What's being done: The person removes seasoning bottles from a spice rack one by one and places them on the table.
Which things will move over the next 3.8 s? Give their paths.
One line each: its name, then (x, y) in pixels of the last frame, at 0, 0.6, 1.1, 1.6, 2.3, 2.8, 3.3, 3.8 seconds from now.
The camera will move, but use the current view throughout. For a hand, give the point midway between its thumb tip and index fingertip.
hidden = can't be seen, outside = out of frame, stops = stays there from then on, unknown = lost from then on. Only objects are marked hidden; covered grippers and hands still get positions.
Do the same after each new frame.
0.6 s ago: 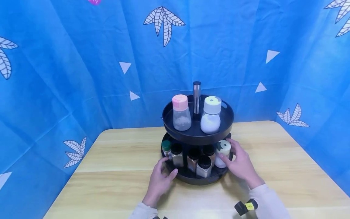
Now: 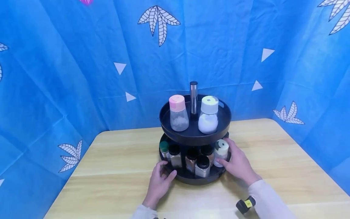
white seasoning shaker with pale green lid: (220, 153) (220, 153) (221, 153) (220, 153) (221, 153) (222, 153) (223, 151) (227, 148)
left hand: (170, 167) (169, 167) (169, 169) (172, 172) stops
right hand: (219, 149) (219, 149) (219, 148) (219, 149) (220, 148) (220, 147) (222, 145) (227, 143)

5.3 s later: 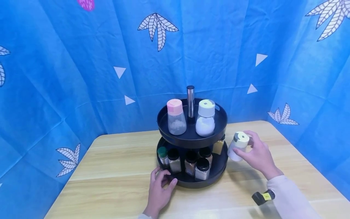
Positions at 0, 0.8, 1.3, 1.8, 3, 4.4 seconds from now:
white seasoning shaker with pale green lid: (238, 147) (242, 148) (243, 151) (244, 154) (243, 157) (242, 156)
right hand: (238, 141) (242, 143) (243, 145) (243, 148) (243, 151) (241, 150)

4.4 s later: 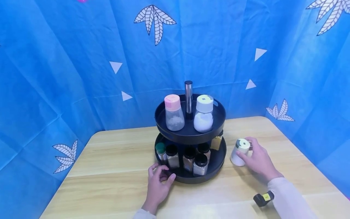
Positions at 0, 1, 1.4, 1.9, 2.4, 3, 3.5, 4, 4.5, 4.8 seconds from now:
white seasoning shaker with pale green lid: (240, 152) (240, 160) stops
right hand: (240, 145) (230, 130) (220, 129) (212, 136) (211, 139) (212, 139) (212, 139) (213, 137) stops

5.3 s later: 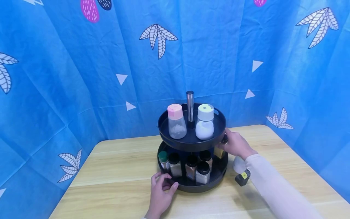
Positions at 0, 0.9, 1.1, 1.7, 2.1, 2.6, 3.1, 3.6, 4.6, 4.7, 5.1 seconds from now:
black-lidded jar of yellow spice: (220, 148) (222, 143) (222, 143) (225, 139) (227, 137) (231, 137) (235, 138) (237, 138) (238, 142) stops
right hand: (217, 138) (219, 134) (220, 133) (223, 130) (225, 130) (229, 130) (233, 130) (236, 131) (237, 135) (237, 136) (236, 138)

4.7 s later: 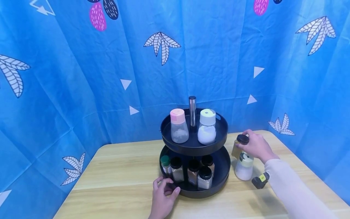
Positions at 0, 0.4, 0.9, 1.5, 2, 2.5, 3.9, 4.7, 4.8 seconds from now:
black-lidded jar of yellow spice: (240, 147) (239, 148) (239, 149) (237, 150) (238, 151) stops
right hand: (239, 140) (238, 142) (237, 144) (236, 144) (236, 147) (235, 149) (235, 151) (234, 147) (234, 143)

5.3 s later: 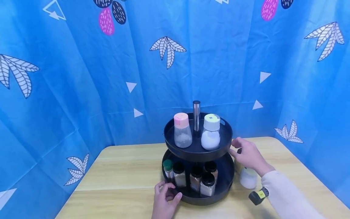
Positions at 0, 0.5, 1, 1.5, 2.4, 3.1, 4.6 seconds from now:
black-lidded jar of reddish-brown spice: (211, 171) (211, 171) (211, 171) (212, 170) (213, 170) (215, 169) (219, 168)
right hand: (229, 148) (216, 167) (209, 169) (210, 167) (210, 167) (211, 164) (215, 164)

